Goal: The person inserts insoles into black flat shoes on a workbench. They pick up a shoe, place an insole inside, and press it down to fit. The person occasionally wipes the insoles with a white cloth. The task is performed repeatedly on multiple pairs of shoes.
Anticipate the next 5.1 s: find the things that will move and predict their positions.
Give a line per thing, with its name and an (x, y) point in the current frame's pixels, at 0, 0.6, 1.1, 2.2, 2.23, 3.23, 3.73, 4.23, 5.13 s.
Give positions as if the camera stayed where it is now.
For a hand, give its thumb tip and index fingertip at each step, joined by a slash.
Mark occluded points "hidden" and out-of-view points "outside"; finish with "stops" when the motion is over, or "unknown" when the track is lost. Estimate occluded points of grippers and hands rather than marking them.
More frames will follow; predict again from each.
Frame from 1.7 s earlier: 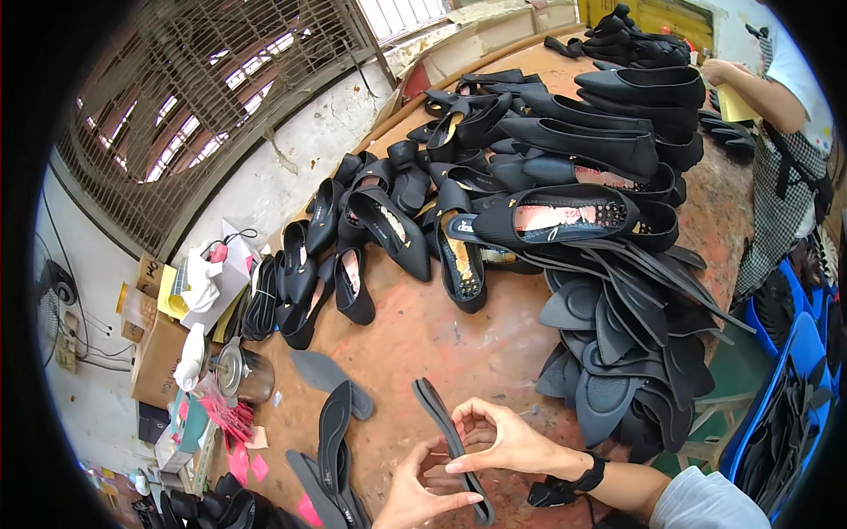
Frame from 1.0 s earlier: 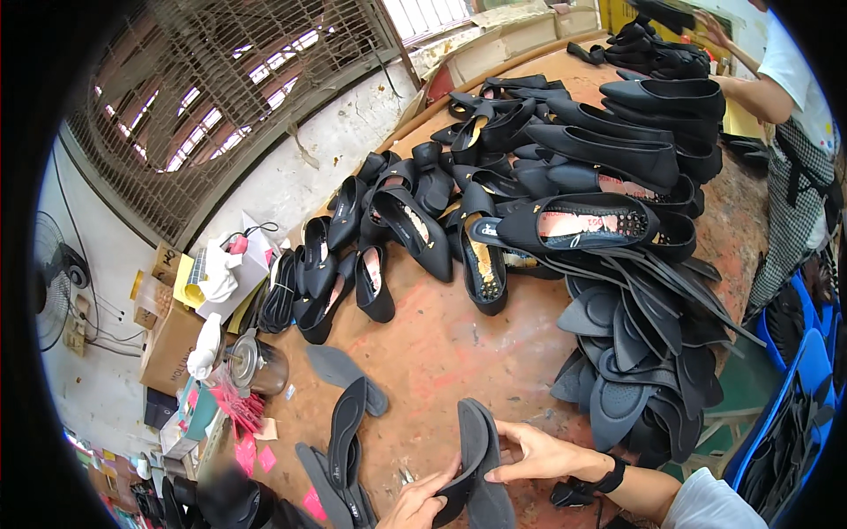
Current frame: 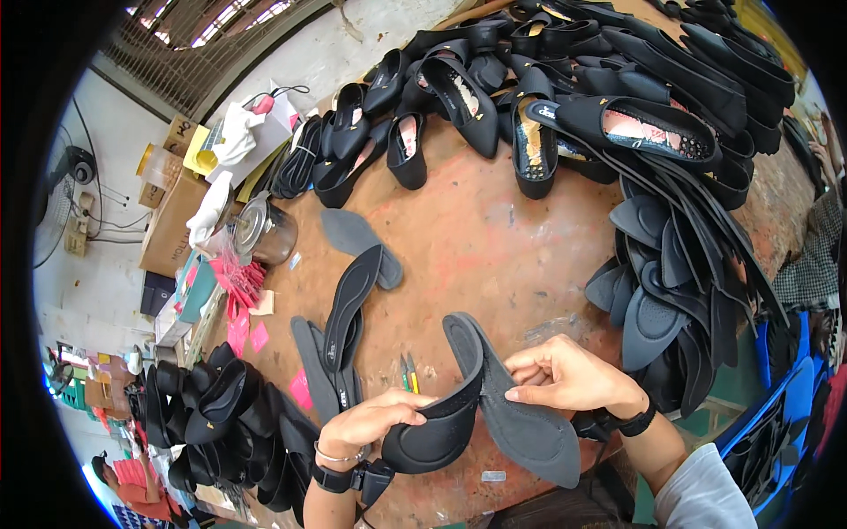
black insole with white logo: (447, 413) (421, 440) (415, 449) hidden hidden hidden hidden (445, 449) (429, 449)
black insole with white logo: (516, 410) (533, 431) (538, 359) stops
white cloth: (210, 209) (210, 209) (210, 209) (206, 205) (211, 208) (244, 212) (245, 216) (224, 205) (421, 447)
left hand: (420, 423)/(431, 422) (375, 473)/(391, 463) (405, 490)/(429, 459) (427, 473)/(404, 467) (428, 475)/(404, 468) (430, 481)/(407, 472) (427, 479)/(408, 475) (420, 483)/(405, 478) (410, 470)/(391, 463)
right hand: (510, 397)/(493, 382) (542, 426)/(519, 407) (545, 345)/(548, 314) (204, 222)/(219, 190) (207, 223)/(221, 193) (253, 209)/(250, 209) (248, 207)/(247, 202) (234, 200)/(232, 199) (446, 468)/(416, 453)

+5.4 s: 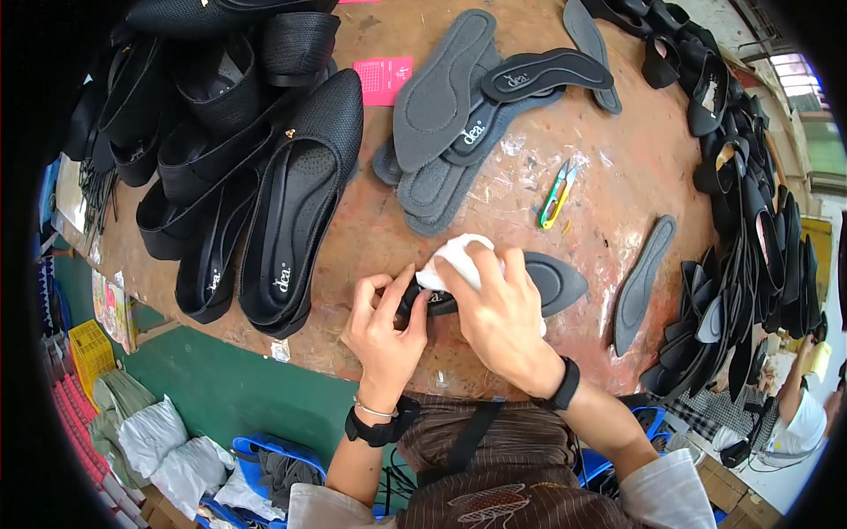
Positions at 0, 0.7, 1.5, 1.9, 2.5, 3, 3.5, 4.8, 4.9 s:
black insole with white logo: (492, 284) (494, 285) (484, 284) (483, 283) (486, 280) (480, 274) (482, 286) (594, 170) (594, 170)
black insole with white logo: (644, 284) (644, 284) (644, 284) (644, 284) (644, 284) (644, 284) (644, 284) (638, 311) (638, 310)
white cloth: (457, 261) (457, 263) (518, 297) (530, 306) (476, 267) (542, 204) outside outside outside
left hand: (416, 295)/(409, 267) (416, 294)/(406, 268) (415, 296)/(404, 269) (413, 293)/(401, 268) (412, 290)/(402, 265) (415, 287)/(402, 265) (416, 299)/(406, 288) (417, 301)/(395, 266) (415, 302)/(395, 270)
right hand: (470, 310)/(454, 272) (461, 310)/(454, 269) (519, 325)/(512, 292) (527, 327)/(525, 293) (471, 310)/(468, 272) (549, 192)/(552, 163) outside (617, 314)/(635, 304) (617, 314)/(634, 303)

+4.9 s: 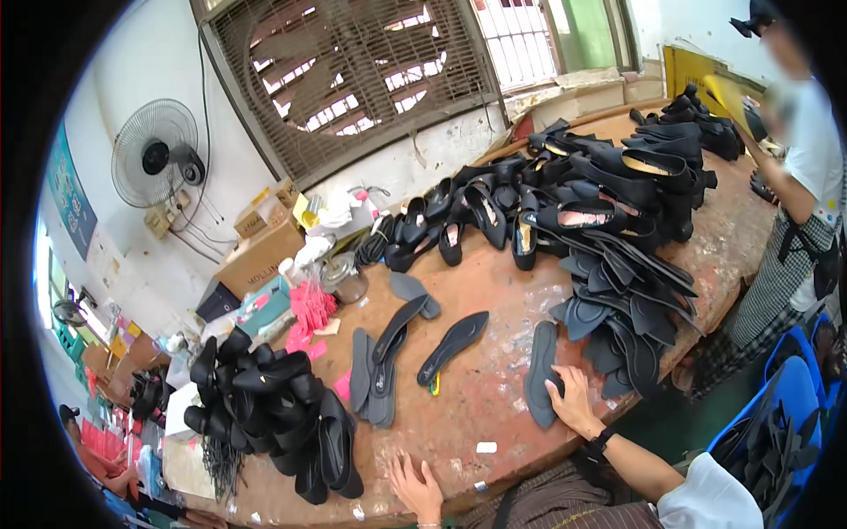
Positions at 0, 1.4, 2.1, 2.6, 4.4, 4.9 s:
black pointed flat shoe: hidden hidden hidden hidden (443, 163) (459, 189)
black flat shoe with pink interior: hidden hidden hidden hidden (504, 138) (540, 161)
black flat shoe with yellow interior: hidden (519, 118) (544, 180) (543, 181) (486, 211) (486, 211)
left hand: (424, 469)/(403, 458) (342, 325)/(344, 320) (454, 205)/(432, 193) (456, 199)/(431, 194) (392, 226)/(393, 231) (457, 225)/(452, 203)
right hand: (549, 387)/(554, 370) (511, 220)/(506, 228) (542, 183)/(559, 178) (546, 191)/(555, 189) (490, 211)/(495, 218) (533, 175)/(527, 162)

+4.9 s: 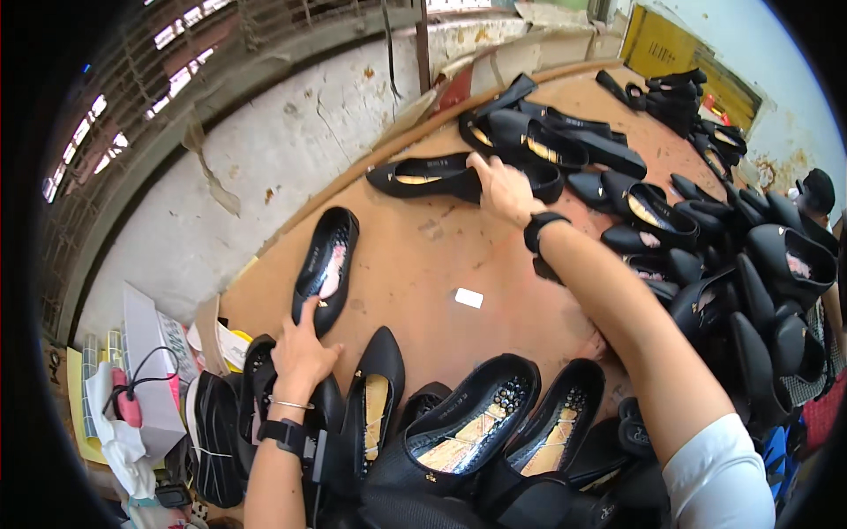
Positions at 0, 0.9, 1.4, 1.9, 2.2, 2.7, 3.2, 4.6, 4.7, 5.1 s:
black pointed flat shoe: (258, 390) (258, 390) (258, 390) (273, 390) (230, 445) outside outside outside stops
black pointed flat shoe: (326, 268) (316, 352) (293, 431) (293, 431) (286, 497) outside outside hidden hidden hidden
black flat shoe with yellow interior: (426, 176) (464, 240) outside outside stops
black flat shoe with pink interior: (519, 180) (516, 250) (500, 521) outside stops
left hand: (341, 350)/(314, 294) (357, 393)/(320, 365) outside (302, 464)/(279, 433) (252, 525)/(230, 498) outside outside unknown
right hand: (484, 196)/(472, 166) (484, 289)/(502, 273) outside outside outside outside outside outside outside outside

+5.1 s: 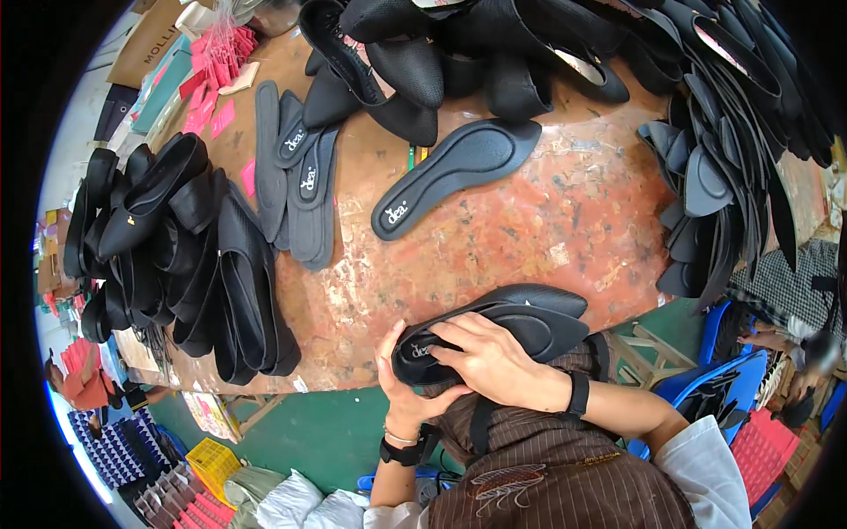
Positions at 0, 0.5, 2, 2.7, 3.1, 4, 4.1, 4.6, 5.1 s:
black insole with white logo: (457, 169) (457, 169) (457, 169) (457, 169) (457, 169) (452, 192) (475, 198) (665, 270) (561, 316)
black insole with white logo: (500, 336) (502, 326) (523, 320) (528, 298) (524, 279) hidden hidden hidden hidden
black pointed flat shoe: (483, 328) (493, 323) (528, 287) (537, 279) (533, 262) (70, 256) (74, 222) (79, 236) (79, 236)
black pointed flat shoe: (416, 2) (416, 2) (416, 2) (416, 2) (416, 2) (416, 2) (416, 2) (391, 13) (466, 338)
left hand: (472, 389)/(377, 352) (426, 360)/(413, 339) (544, 372)/(481, 312) (540, 362)/(481, 300) (539, 347)/(479, 290) (76, 283)/(61, 286) (78, 243)/(55, 252) (354, 89)/(331, 86) (440, 380)/(405, 355)
right hand: (457, 370)/(439, 347) (438, 376)/(412, 359) (526, 307)/(526, 269) (520, 311)/(537, 256) (526, 264)/(537, 226) (438, 211)/(413, 187) (442, 221)/(425, 188) (702, 232)/(646, 195) (530, 355)/(510, 338)

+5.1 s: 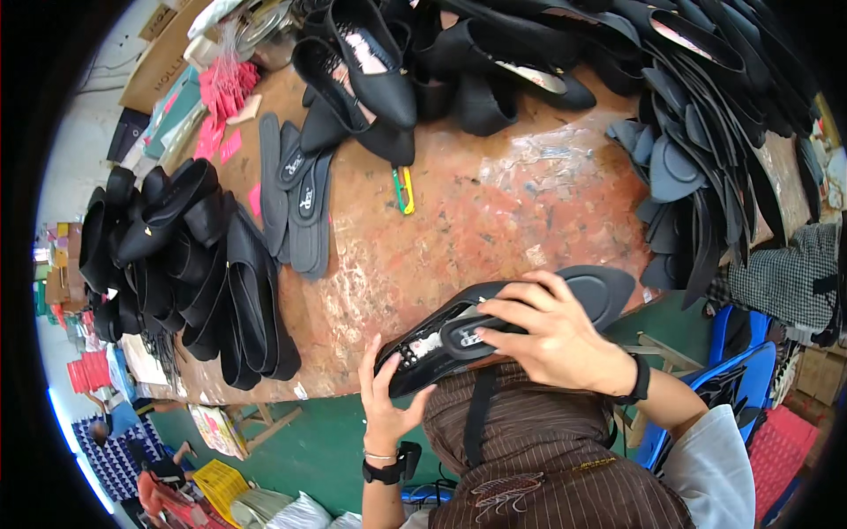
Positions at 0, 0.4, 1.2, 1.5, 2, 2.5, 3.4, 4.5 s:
black insole with white logo: (536, 311) (470, 335) (469, 325) (460, 323) (492, 328) (488, 312) hidden hidden
black pointed flat shoe: (447, 337) (451, 332) (458, 321) (455, 323) (485, 281) (486, 281) (469, 271) (456, 236)
left hand: (430, 385)/(393, 357) (450, 391)/(355, 364) (405, 392)/(398, 377) (409, 385)/(404, 379) (498, 388)/(489, 361) (501, 380)/(493, 357) (489, 377)/(476, 372) (485, 373)/(475, 336)
right hand: (510, 351)/(488, 335) (437, 379)/(414, 361) (441, 375)/(416, 363) (466, 335)/(449, 311) (506, 355)/(491, 332) (485, 280)/(483, 251) (463, 325)/(470, 281) (453, 255)/(462, 252)

